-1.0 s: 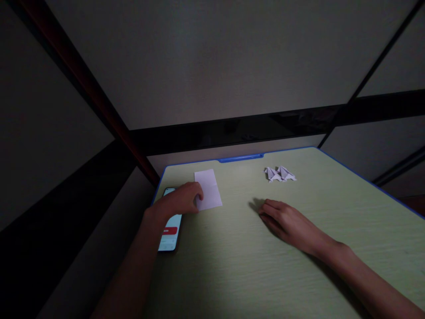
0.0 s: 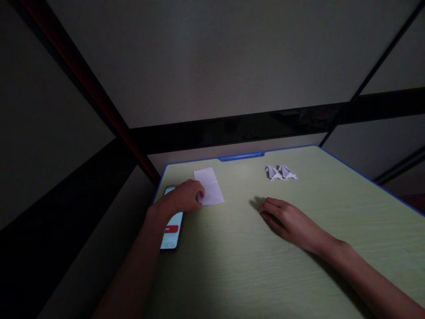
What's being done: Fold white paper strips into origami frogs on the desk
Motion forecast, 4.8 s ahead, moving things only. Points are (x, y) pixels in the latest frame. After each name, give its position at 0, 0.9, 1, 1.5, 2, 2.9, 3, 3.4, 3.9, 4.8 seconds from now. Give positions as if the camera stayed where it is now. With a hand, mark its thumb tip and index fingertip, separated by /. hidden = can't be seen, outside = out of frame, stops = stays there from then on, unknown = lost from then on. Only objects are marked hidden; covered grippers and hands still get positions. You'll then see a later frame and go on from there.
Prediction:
white paper strip: (209, 186) (204, 188) (204, 188) (204, 185) (198, 181) (259, 247) (258, 250) (257, 248) (261, 250) (256, 246)
white paper strip: (209, 186) (205, 188) (205, 188) (204, 185) (199, 182) (255, 247) (254, 250) (253, 250) (257, 251) (266, 244)
left hand: (197, 203)/(203, 198) (208, 199)/(206, 195) (207, 197)/(206, 196) (209, 200)/(205, 198) (206, 190)/(206, 192) (284, 224)/(273, 228) (288, 229)/(274, 229) (294, 241)/(270, 233) (295, 241)/(280, 237) (281, 225)/(275, 232)
right hand: (264, 215)/(263, 220) (263, 214)/(262, 220) (263, 214)/(262, 220) (262, 214)/(262, 220) (263, 214)/(262, 220) (269, 238)/(280, 230) (270, 241)/(280, 233) (272, 245)/(281, 239) (280, 249)/(288, 243) (278, 239)/(287, 220)

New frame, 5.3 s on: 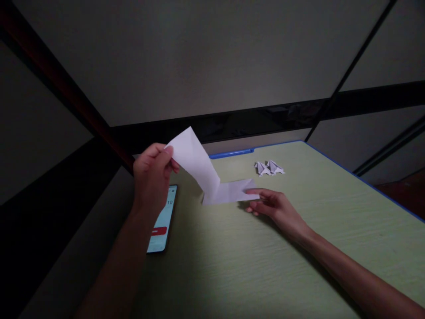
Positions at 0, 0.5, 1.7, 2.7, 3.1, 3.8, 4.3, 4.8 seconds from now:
white paper strip: (195, 162) (217, 181) (248, 206) (235, 216) (239, 212) (243, 211) stops
white paper strip: (230, 191) (202, 182) stops
left hand: (175, 150)/(175, 160) (201, 160)/(199, 170) (244, 201)/(244, 204) (229, 208)/(226, 203) (236, 215)/(233, 206) (232, 208)/(236, 217) (234, 209)/(233, 222) (236, 211)/(236, 220)
right hand: (249, 206)/(245, 193) (251, 195)/(241, 193) (256, 197)/(258, 185) (247, 238)/(242, 235) (244, 217)/(242, 216) (244, 211)/(245, 213) (244, 210)/(244, 213) (248, 207)/(252, 212)

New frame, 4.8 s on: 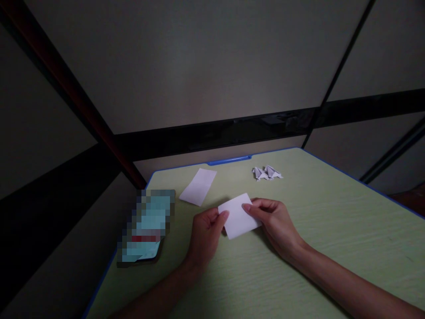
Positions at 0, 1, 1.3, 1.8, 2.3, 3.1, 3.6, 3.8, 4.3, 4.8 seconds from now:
white paper strip: (239, 215) (238, 215) (239, 215) (239, 215) (239, 215) (240, 216) (247, 230) (245, 232) (233, 214) (232, 213)
left hand: (232, 212)/(232, 223) (230, 212)/(227, 226) (229, 211)/(227, 226) (229, 211)/(227, 227) (230, 210)/(227, 226) (230, 213)/(228, 229) (242, 226)/(242, 241) (239, 222)/(237, 240) (228, 211)/(228, 226) (225, 207)/(228, 220)
right hand: (243, 208)/(248, 214) (244, 205)/(247, 213) (245, 204)/(248, 213) (245, 204)/(248, 212) (246, 204)/(248, 212) (246, 204)/(256, 213) (242, 213)/(257, 199) (240, 216)/(251, 197) (242, 212)/(254, 193) (243, 210)/(259, 211)

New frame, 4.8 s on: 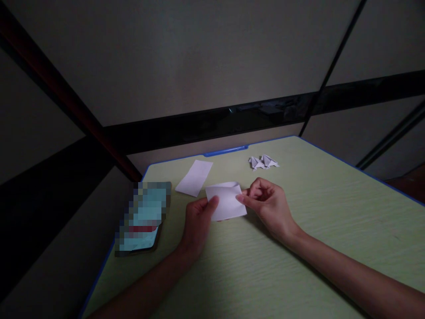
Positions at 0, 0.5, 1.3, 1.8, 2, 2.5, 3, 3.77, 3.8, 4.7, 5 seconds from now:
white paper strip: (226, 202) (226, 201) (236, 211) (237, 241) (227, 232) (226, 215) (230, 223) (249, 255) (249, 254) (239, 228) (240, 236)
left hand: (219, 196)/(224, 208) (220, 197)/(225, 205) (237, 217)/(233, 230) (231, 207)/(220, 225) (221, 200)/(212, 215) (215, 195)/(211, 204) (221, 199)/(220, 210) (234, 220)/(229, 229) (233, 220)/(229, 229) (225, 203)/(222, 216) (232, 209)/(221, 225)
right hand: (237, 199)/(253, 199) (237, 198)/(234, 189) (238, 190)/(241, 198) (231, 214)/(237, 222) (236, 210)/(241, 217) (246, 196)/(249, 204) (235, 200)/(247, 213) (241, 218)/(252, 223) (241, 218)/(253, 222) (243, 202)/(250, 210) (235, 212)/(244, 221)

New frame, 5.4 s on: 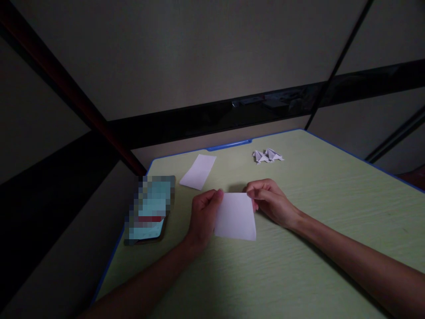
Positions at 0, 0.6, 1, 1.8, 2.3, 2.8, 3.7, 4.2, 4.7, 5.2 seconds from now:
white paper strip: (235, 215) (232, 200) (234, 191) (227, 187) (229, 189) (238, 190) (237, 193) (237, 193) stops
left hand: (223, 192)/(215, 208) (223, 188)/(221, 199) (232, 193)/(229, 194) (226, 190)/(224, 189) (225, 190)/(223, 196) (227, 191)/(233, 195) (233, 194)/(234, 190) (233, 194)/(234, 190) (233, 194)/(234, 191) (236, 197)/(236, 195)
right hand: (249, 196)/(253, 206) (236, 198)/(247, 198) (239, 187)/(244, 187) (240, 200)/(234, 194) (239, 199)/(238, 197) (241, 189)/(245, 190) (241, 190)/(243, 194) (240, 190)/(244, 193) (243, 184)/(247, 189) (238, 195)/(246, 179)

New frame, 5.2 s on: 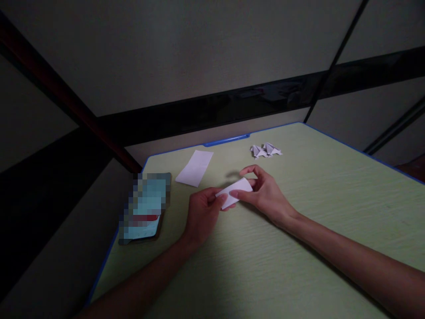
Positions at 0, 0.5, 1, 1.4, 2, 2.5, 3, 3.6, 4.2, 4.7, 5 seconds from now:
white paper strip: (234, 192) (234, 195) (231, 194) (229, 193) (233, 186) (232, 189) (229, 195) (233, 202) (236, 214) (245, 183) (231, 201)
left hand: (232, 194)/(233, 191) (232, 196)/(234, 195) (226, 194)/(227, 188) (219, 193)/(223, 190) (219, 185)/(228, 192) (230, 194)/(229, 200) (225, 188)/(227, 200) (231, 194)/(232, 204) (233, 204)/(231, 219) (214, 185)/(219, 192) (227, 193)/(227, 203)
right hand: (235, 191)/(243, 175) (237, 195)/(241, 176) (237, 192)/(243, 180) (240, 189)/(230, 188) (237, 187)/(239, 192) (233, 192)/(245, 198) (231, 198)/(242, 202) (231, 196)/(236, 203) (240, 205)/(245, 217) (255, 173)/(254, 184) (237, 194)/(238, 205)

